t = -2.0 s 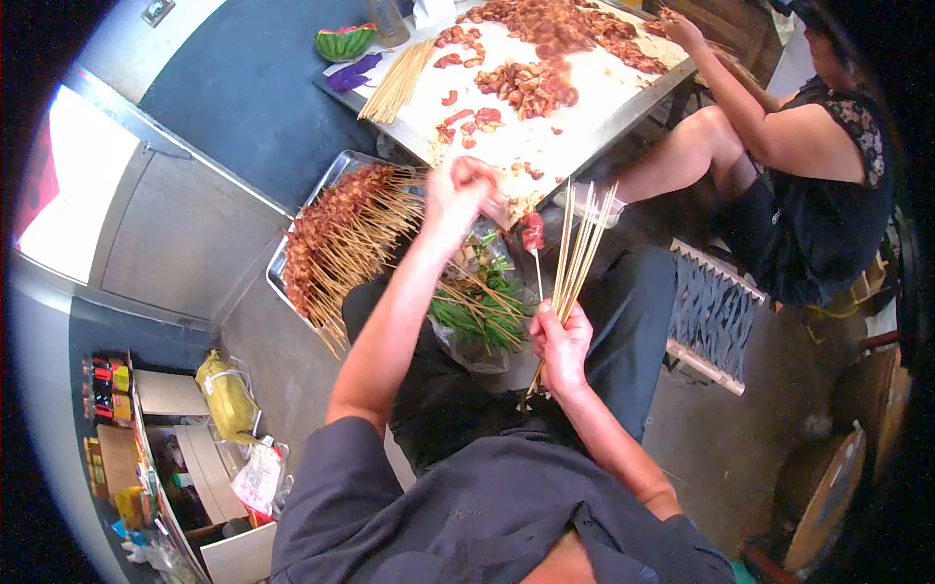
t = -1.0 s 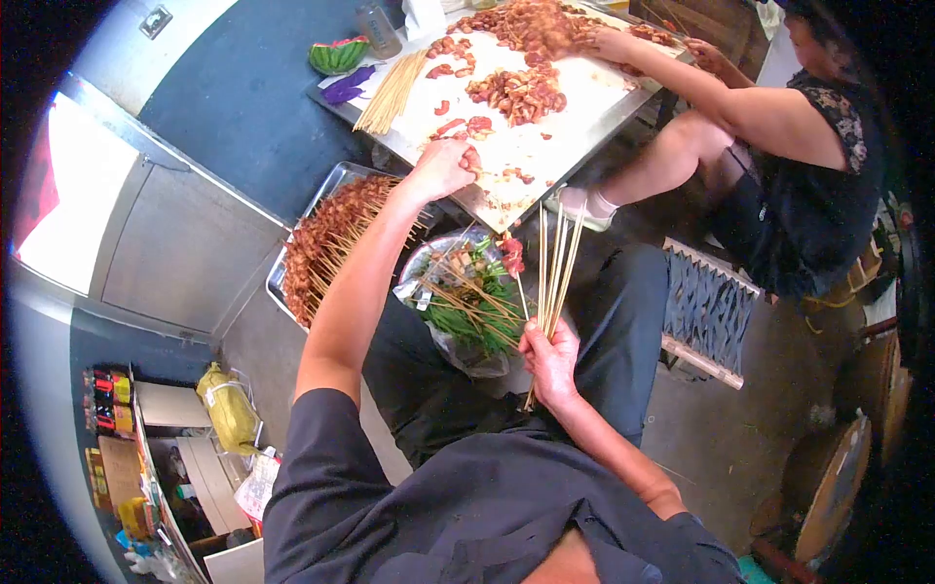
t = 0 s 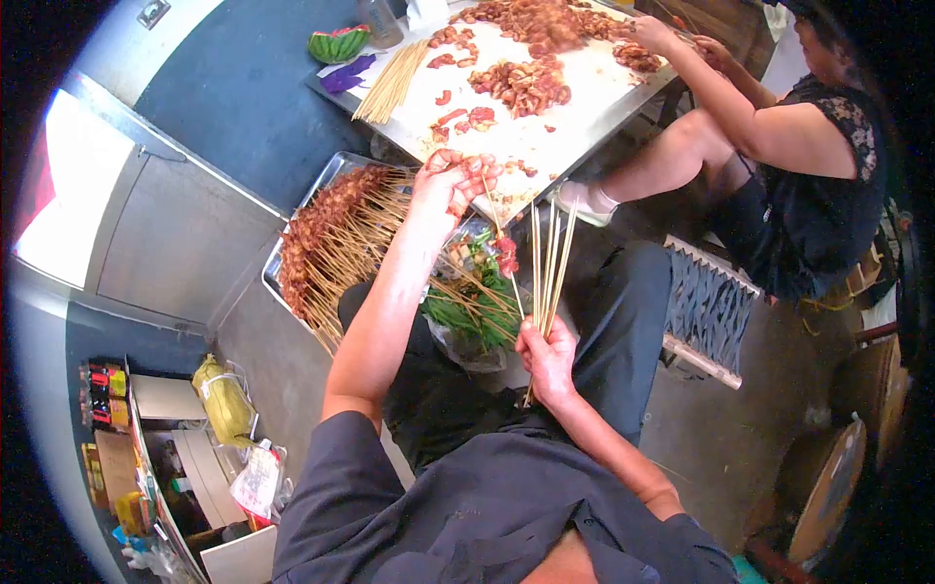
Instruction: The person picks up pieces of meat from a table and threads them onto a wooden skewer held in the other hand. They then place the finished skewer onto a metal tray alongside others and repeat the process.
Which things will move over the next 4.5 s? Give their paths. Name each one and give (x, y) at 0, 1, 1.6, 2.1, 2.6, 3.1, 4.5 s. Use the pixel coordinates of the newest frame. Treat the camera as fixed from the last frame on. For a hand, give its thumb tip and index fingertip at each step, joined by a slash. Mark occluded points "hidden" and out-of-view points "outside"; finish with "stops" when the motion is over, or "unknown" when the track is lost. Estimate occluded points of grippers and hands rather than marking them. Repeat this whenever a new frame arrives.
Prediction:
piece of raw meat: (476, 168) (473, 181) (479, 197) (468, 193) (472, 198) (490, 231) (508, 231)
left hand: (466, 168)/(463, 155) (466, 181)/(455, 177) (468, 197)/(462, 190) (456, 185)/(450, 183) (466, 191)/(457, 186) (485, 220)/(475, 220) (466, 148)/(465, 143)

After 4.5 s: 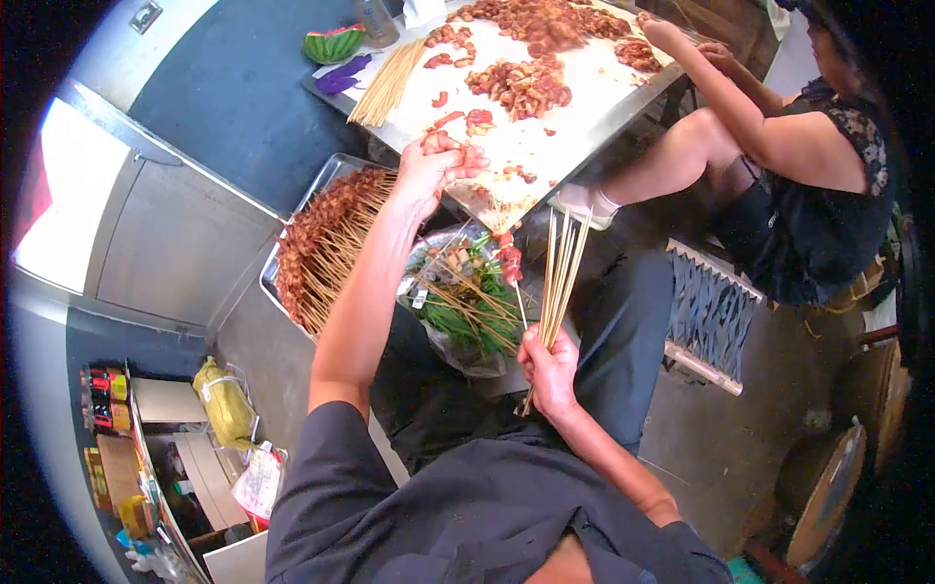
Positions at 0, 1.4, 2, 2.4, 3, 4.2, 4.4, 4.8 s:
bundle of bare wooden skewers: (557, 299) (545, 317) (539, 306) (545, 299) (550, 301) stops
wooden skewer with meat: (513, 272) (498, 290) (487, 284) (495, 274) (502, 275) stops
piece of raw meat: (462, 153) (475, 213) (466, 240) (481, 236) stops
piece of raw meat: (440, 99) (440, 99) (440, 99) (440, 99) (440, 99) (452, 83) (435, 87) (430, 92)
left hand: (463, 155)/(462, 149) (465, 217)/(457, 214) (448, 203)/(461, 220) (443, 182)/(458, 185) (446, 141)/(437, 144) (464, 97)/(462, 98) (451, 97)/(446, 99) (441, 105)/(446, 100)
right hand: (530, 333)/(529, 337) (517, 350)/(518, 352) (515, 339)/(515, 343) (518, 336)/(519, 339) (523, 336)/(523, 339) stops

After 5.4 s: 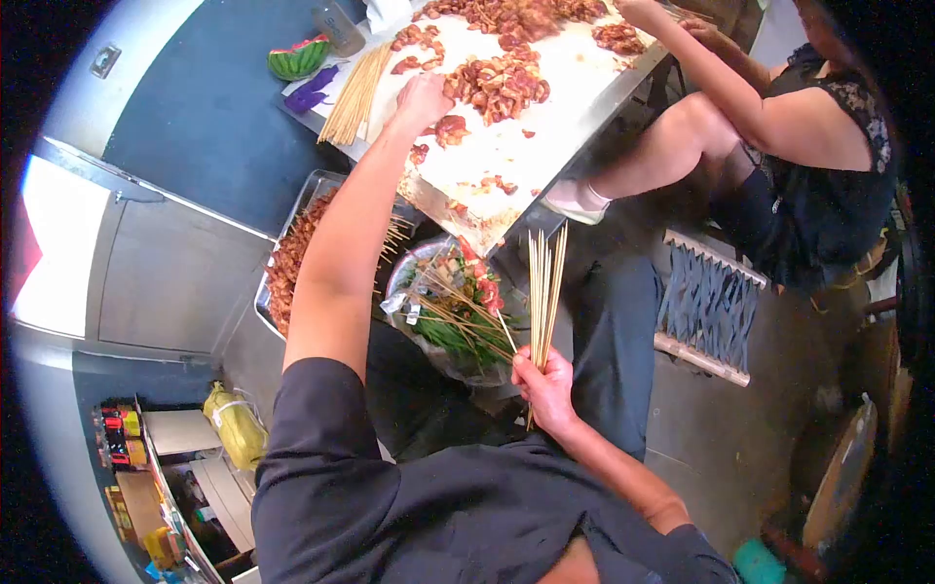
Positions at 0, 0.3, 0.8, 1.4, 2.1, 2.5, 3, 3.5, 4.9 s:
bundle of bare wooden skewers: (542, 317) (546, 318) (557, 326) (560, 326) (545, 335) (543, 335) (544, 339) (541, 343) (513, 333)
wooden skewer with meat: (492, 296) (495, 297) (508, 294) (510, 296) (492, 309) (488, 309) (488, 315) (485, 326) (448, 324)
piece of raw meat: (469, 250) (472, 246) (488, 243) (489, 245) (469, 266) (464, 267) hidden hidden hidden
piece of raw meat: (419, 153) (419, 153) (431, 154) (446, 174) (443, 217) (443, 223) (448, 244) (452, 256) hidden
left hand: (448, 99)/(441, 91) (446, 108)/(444, 107) (428, 147)/(429, 144) (449, 179)/(453, 166) (431, 226)/(430, 214) (430, 232)/(422, 226) (433, 243)/(424, 245) (436, 251)/(429, 261) (443, 286)/(450, 291)
right hand: (517, 359)/(520, 358) (518, 358)/(522, 357) (529, 361)/(531, 361) (531, 363)/(532, 363) (520, 372)/(522, 373) (519, 373)/(520, 375) (520, 376)/(521, 379) (517, 380)/(519, 382) (498, 376)/(500, 377)

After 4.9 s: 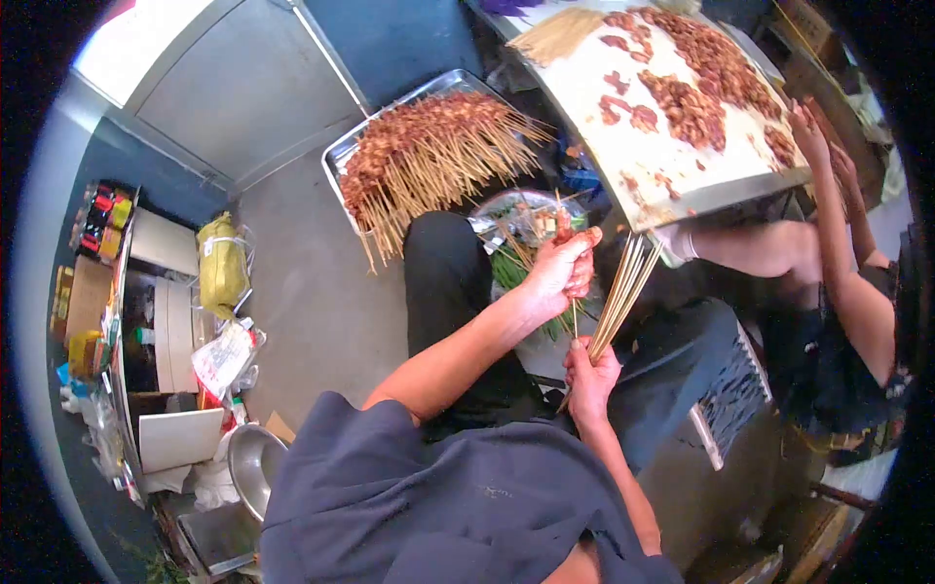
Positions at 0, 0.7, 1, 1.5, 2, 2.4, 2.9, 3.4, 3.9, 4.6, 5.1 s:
bundle of bare wooden skewers: (614, 311) (576, 300) (570, 298) (581, 296) (592, 296) (615, 298) (644, 282) (637, 291) (635, 288) (633, 295) (632, 286)
wooden skewer with meat: (568, 270) (412, 130) (396, 146) hidden hidden hidden hidden hidden hidden hidden hidden
wooden skewer with meat: hidden hidden hidden (559, 278) (566, 276) (582, 270) (620, 244) (615, 251) (613, 250) (609, 263) (608, 249)
piece of raw meat: hidden hidden hidden (621, 100) (612, 81) (605, 66) (626, 164) (624, 181) (626, 183) (622, 208) (620, 191)
left hand: (592, 235)/(595, 242) (428, 97)/(423, 102) (407, 110)/(394, 116) (587, 101)/(582, 100) (610, 102)/(605, 98) (611, 81)/(607, 76) (618, 160)/(622, 154) (617, 185)/(614, 180) (617, 182)/(615, 171) (615, 202)/(611, 192) (610, 185)/(604, 175)
right hand: (578, 341)/(578, 344) (562, 338)/(559, 331) (564, 334)/(555, 330) (566, 338)/(567, 331) (573, 339)/(579, 335) (590, 331)/(592, 334) (615, 305)/(614, 304) (611, 311)/(608, 310) (609, 309)/(606, 312) (602, 318)/(600, 319) (609, 308)/(608, 310)

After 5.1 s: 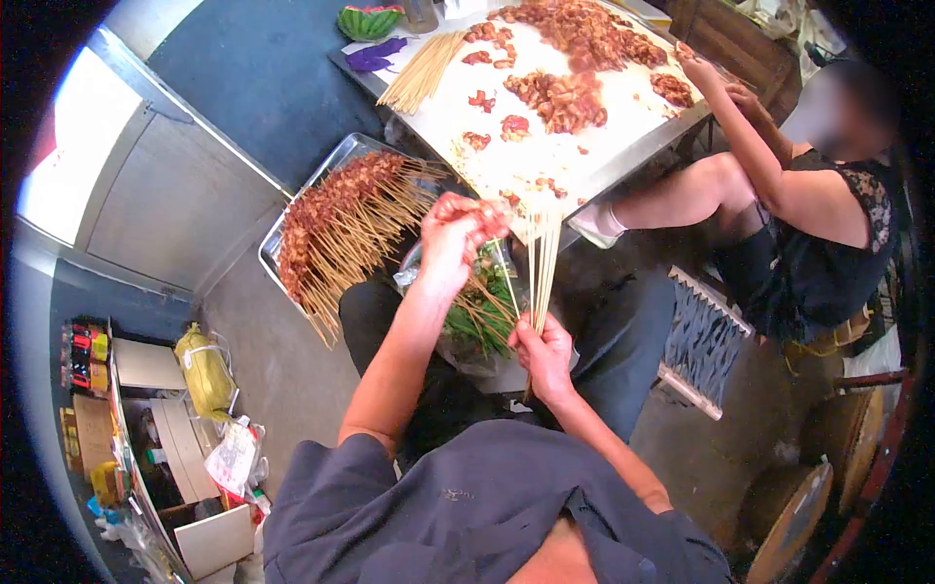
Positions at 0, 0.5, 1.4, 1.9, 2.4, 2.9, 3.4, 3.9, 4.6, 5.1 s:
bundle of bare wooden skewers: (539, 295) (565, 291) (568, 293) (561, 297) stops
wooden skewer with meat: (504, 270) (528, 257) (531, 261) (522, 262) stops
piece of raw meat: (491, 218) (522, 237) (526, 244) (517, 247) stops
piece of raw meat: (476, 140) (476, 140) (479, 139) (483, 156) (490, 166) (486, 162) (490, 176) (483, 169) (490, 182) (502, 190)
left hand: (483, 214)/(473, 208) (490, 189)/(493, 181) (472, 134)/(478, 129) (479, 153)/(480, 143) (490, 165)/(488, 157) (486, 161)/(484, 152) (493, 176)/(486, 171) (478, 164)/(477, 155) (482, 179)/(476, 172) (488, 175)/(489, 163)
right hand: (523, 323)/(522, 325) (538, 319)/(538, 321) (543, 325)/(541, 328) (537, 326)/(536, 329) stops

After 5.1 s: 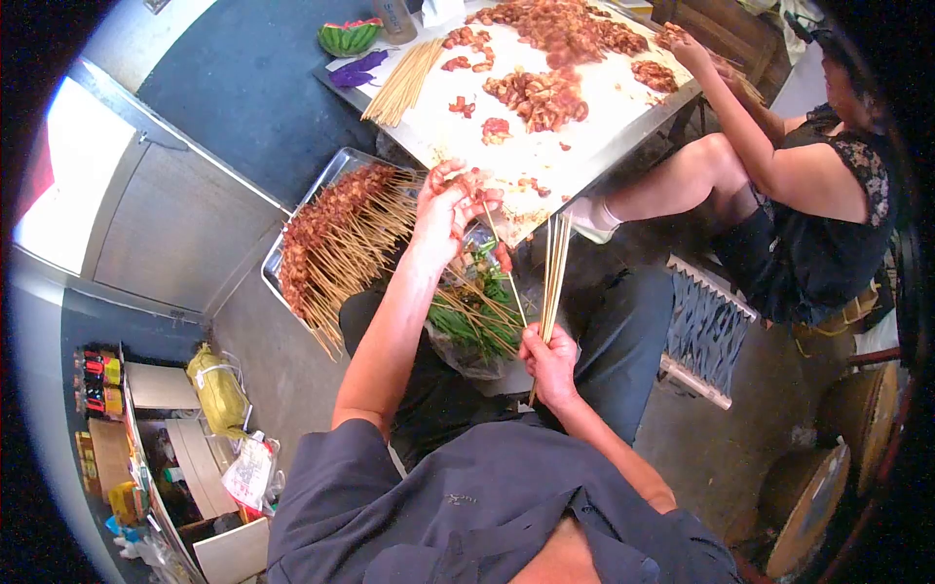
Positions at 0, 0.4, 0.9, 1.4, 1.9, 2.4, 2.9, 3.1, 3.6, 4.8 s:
bundle of bare wooden skewers: (551, 301) (546, 303) (553, 302) (568, 284) (572, 291) (574, 293) (572, 297) (573, 296) (559, 299) (554, 300)
wooden skewer with meat: (508, 269) (503, 272) (507, 269) (521, 247) (525, 251) (529, 251) (528, 255) (529, 253) (512, 260) (506, 263)
piece of raw meat: (503, 257) (498, 263) (502, 258) (518, 235) (522, 242) (527, 243) (524, 247) (527, 245) (508, 252) (502, 255)
piece of raw meat: (482, 194) (474, 191) (491, 219) (513, 213) (517, 220) (521, 221) (519, 226) (520, 224) (503, 230) (496, 234)
piece of raw meat: hidden hidden hidden hidden (475, 145) (491, 148) (478, 164) (480, 170) (461, 164) (478, 178)
left hand: (467, 181)/(468, 169) (468, 181)/(454, 179) (485, 211)/(471, 207) (487, 153)/(487, 148) (478, 157)/(471, 152) (490, 167)/(481, 161) (478, 181)/(471, 172) (475, 187)/(470, 179) (471, 174)/(472, 162) (470, 179)/(471, 164)
right hand: (528, 332)/(529, 334) (525, 335)/(525, 338) (526, 334)/(526, 337) (537, 316)/(539, 320) (542, 321)/(542, 325) (544, 322)/(545, 326) (543, 325)/(543, 329) (544, 326)/(544, 329) (533, 331)/(534, 334) (528, 331)/(529, 333)

